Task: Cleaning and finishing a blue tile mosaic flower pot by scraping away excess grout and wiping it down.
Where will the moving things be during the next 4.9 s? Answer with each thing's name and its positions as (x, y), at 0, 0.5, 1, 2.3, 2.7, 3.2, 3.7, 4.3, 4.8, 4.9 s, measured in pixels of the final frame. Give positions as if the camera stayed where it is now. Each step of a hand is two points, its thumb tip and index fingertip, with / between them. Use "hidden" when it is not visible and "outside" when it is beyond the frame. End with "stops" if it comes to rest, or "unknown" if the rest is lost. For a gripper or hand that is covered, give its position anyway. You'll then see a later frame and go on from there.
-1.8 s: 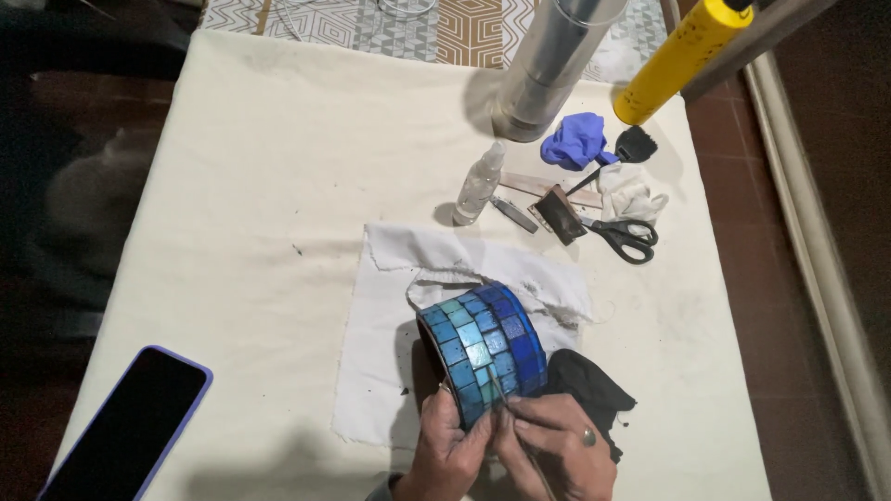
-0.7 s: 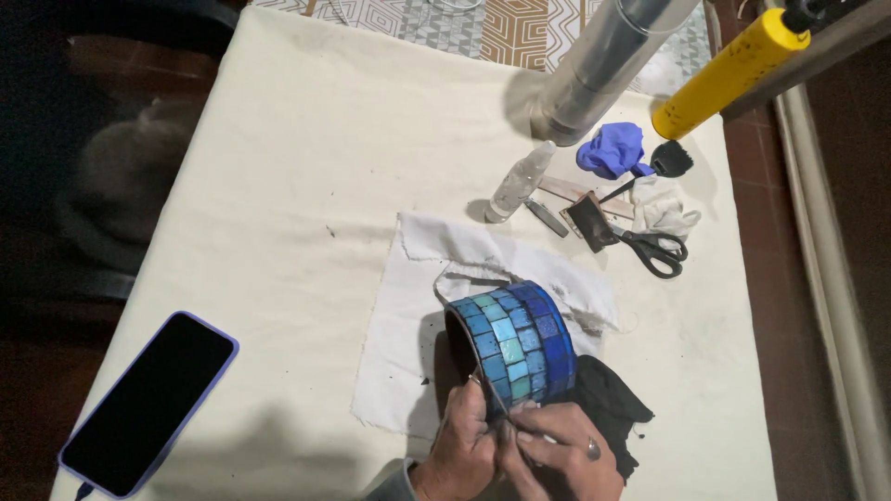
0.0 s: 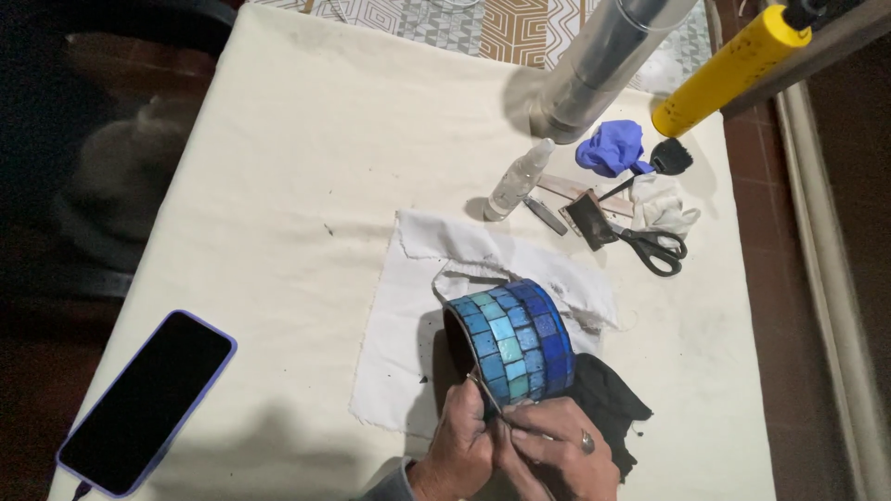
thin wooden stick: (536, 466) (540, 435) (540, 455) (554, 458) (562, 458) (570, 455) (573, 457) (576, 452) (576, 432) (571, 428)
left hand: (496, 414)/(511, 391) (493, 416)/(521, 375) (519, 411)/(532, 392) (506, 413)/(520, 364) (504, 412)/(509, 359) (507, 415)/(509, 372) (511, 411)/(516, 370) (506, 415)/(514, 369) (512, 409)/(512, 370) (511, 413)/(525, 364)
right hand: (497, 442)/(515, 445) (506, 398)/(518, 395) (511, 425)/(527, 438) (514, 432)/(530, 438) (517, 432)/(544, 448) (523, 429)/(552, 450) (523, 434)/(553, 450) (529, 431)/(560, 449) (539, 416)/(556, 421) (530, 407)/(542, 409)

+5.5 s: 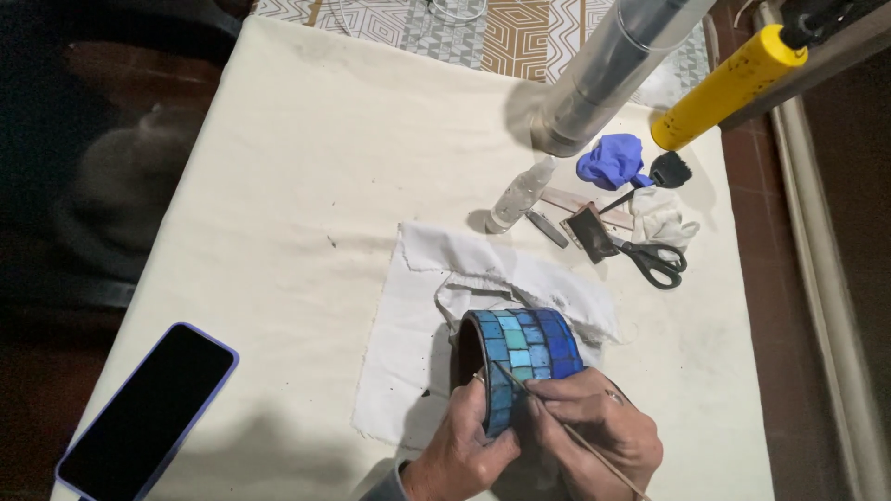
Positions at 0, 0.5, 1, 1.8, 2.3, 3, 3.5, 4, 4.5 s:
blue tile mosaic flower pot: (519, 363) (510, 363) (515, 371) (512, 366) (511, 354) (507, 355) (466, 342) (483, 360) (514, 370)
thin wooden stick: (581, 441) (577, 449) (602, 445) (621, 461) (637, 455) (730, 325) (687, 360) stops
black cloth: (618, 396) (618, 396) (618, 396) (618, 396) (618, 396) (618, 396) (621, 421) (557, 408) (593, 422)
left hand: (514, 433)/(531, 383) (511, 429)/(512, 377) (523, 434)/(531, 407) (515, 432)/(513, 386) (479, 433)/(516, 359) (466, 361)/(491, 341) (396, 338)/(428, 315) (506, 447)/(497, 392) (475, 432)/(495, 392)
right hand: (533, 417)/(541, 420) (543, 420)/(560, 430) (553, 409)/(567, 424) (570, 421)/(585, 436) (550, 416)/(571, 424) (676, 370)/(716, 342) (593, 443)/(593, 417) (529, 422)/(525, 374) (522, 450)/(520, 426)

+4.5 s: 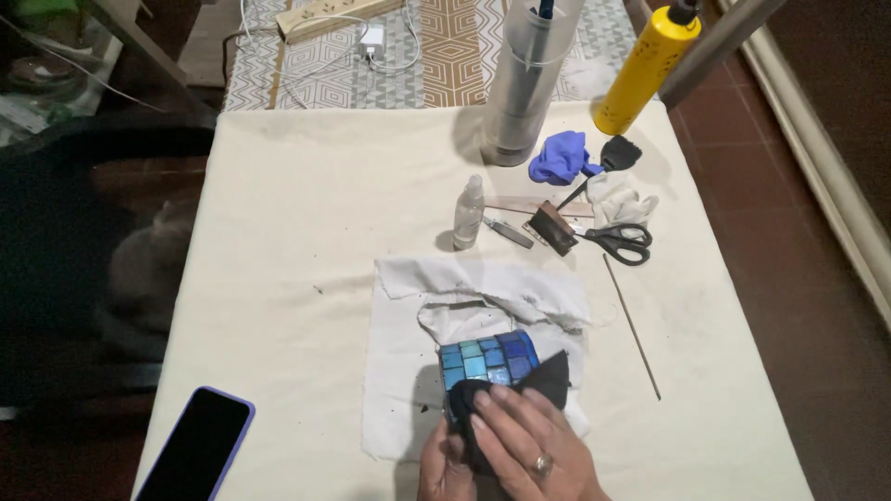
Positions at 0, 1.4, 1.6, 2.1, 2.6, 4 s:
blue tile mosaic flower pot: (489, 376) (500, 428) (476, 406) (490, 420) (470, 408) (471, 402)
black cloth: (508, 404) (455, 349) (458, 376) (458, 352) (454, 372) (538, 391)
left hand: (459, 442)/(478, 401) (519, 482)/(499, 453) (510, 459)/(500, 429) (501, 459)/(493, 437) (490, 443)/(482, 431) (394, 387)/(454, 366)
right hand: (481, 446)/(472, 424) (481, 344)/(469, 350) (478, 369)/(454, 338) (472, 351)/(459, 350) (473, 381)/(457, 342) (553, 367)/(521, 346)

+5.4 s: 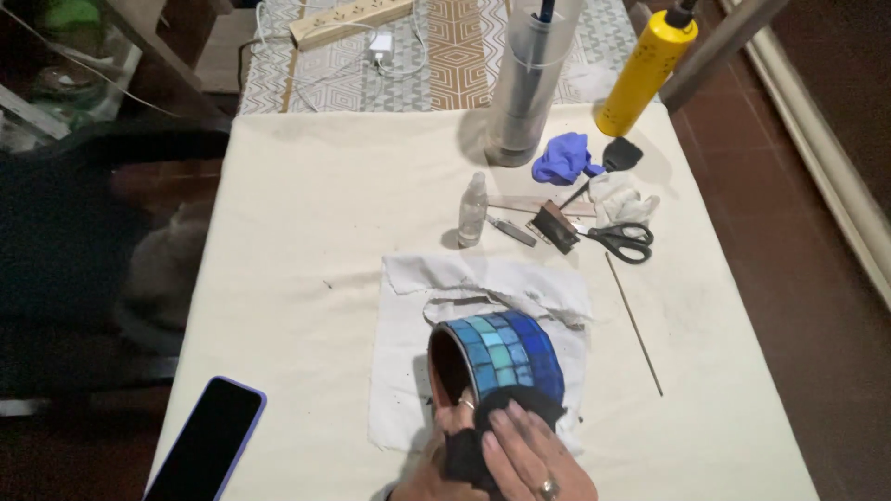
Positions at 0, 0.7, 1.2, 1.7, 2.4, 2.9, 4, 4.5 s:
blue tile mosaic flower pot: (496, 367) hidden hidden (487, 376) (478, 384) (479, 379) (473, 379) (444, 370)
black cloth: (498, 429) (488, 415) (481, 440) (480, 455) (488, 389) (489, 432) (555, 366) (523, 370)
right hand: (489, 461)/(481, 440) (486, 443)/(481, 412) (480, 465)/(480, 435) (476, 465)/(477, 432) (485, 409)/(494, 362) (500, 431)/(495, 387) (566, 349)/(535, 327) (636, 359)/(643, 338)

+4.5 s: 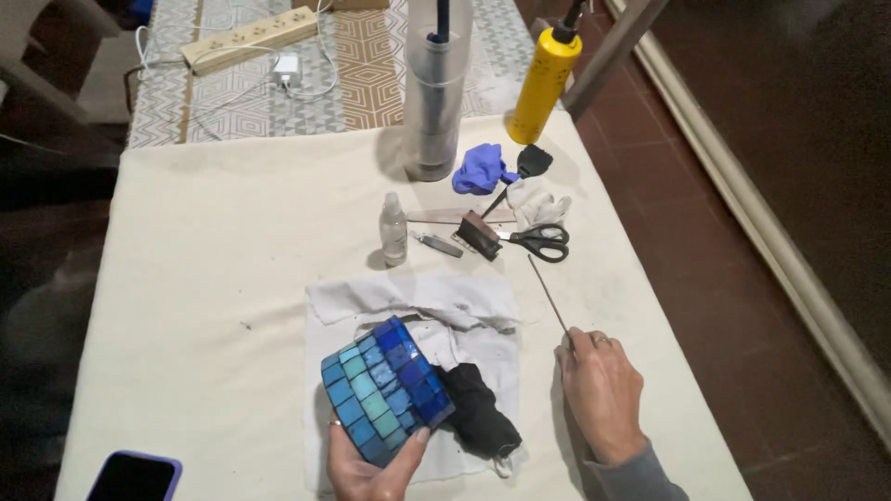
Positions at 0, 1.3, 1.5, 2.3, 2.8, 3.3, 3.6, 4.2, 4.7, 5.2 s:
blue tile mosaic flower pot: (386, 390) (394, 392) (397, 391) (396, 394) (395, 396) (396, 398) (398, 399) (398, 402) (404, 397) (407, 399)
thin wooden stick: (560, 320) (446, 435) (448, 437) (433, 435) (437, 429) (436, 432) (439, 429) (446, 426) (422, 444) (429, 443)
left hand: (421, 440)/(384, 392) (429, 448)/(384, 395) (433, 447)/(388, 394) (439, 445)/(390, 396) (433, 452)/(382, 395) (443, 454)/(393, 407) (444, 455)/(393, 409) (442, 451)/(396, 413) stops
right hand: (569, 350)/(574, 330) (459, 424)/(478, 425) (457, 425)/(476, 428) (443, 429)/(464, 434) (447, 427)/(466, 435) (447, 425)/(464, 431) (449, 423)/(465, 431) (455, 424)/(468, 430) (439, 443)/(455, 451) (447, 430)/(465, 442)

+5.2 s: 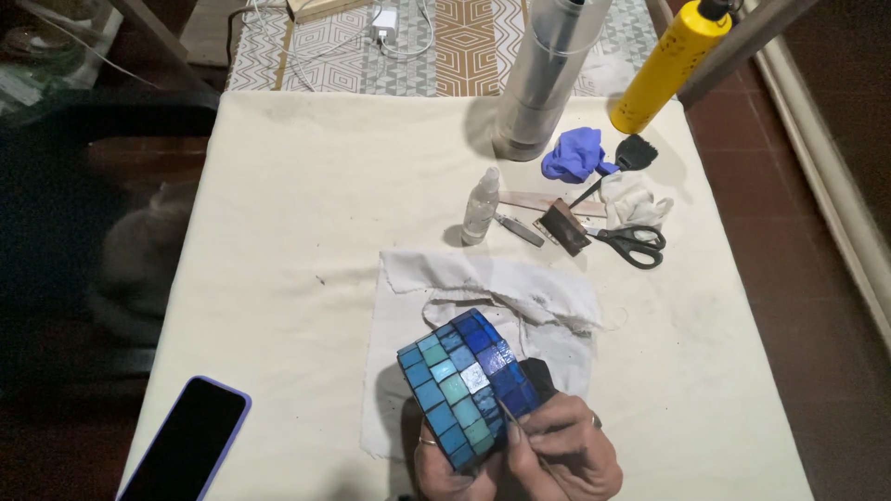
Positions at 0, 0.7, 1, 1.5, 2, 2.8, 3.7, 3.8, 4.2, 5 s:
thin wooden stick: (547, 468) (564, 460) (561, 460) (565, 458) (570, 456) (583, 469) (554, 460) (550, 474) (530, 475) (530, 474)
left hand: (499, 452)/(461, 398) (487, 460)/(439, 391) (487, 462)/(446, 393) (490, 462)/(444, 393) (490, 460)/(448, 393) (490, 461)/(447, 390) (496, 459)/(446, 394) (499, 455)/(443, 394) (498, 450)/(449, 389) (500, 443)/(452, 389)
right hand: (515, 433)/(535, 450) (534, 422)/(552, 443) (531, 426)/(550, 446) (537, 424)/(552, 440) (535, 425)/(554, 448) (544, 429)/(565, 455) (521, 429)/(539, 449) (514, 442)/(538, 465) (499, 446)/(526, 469) (495, 447)/(520, 467)

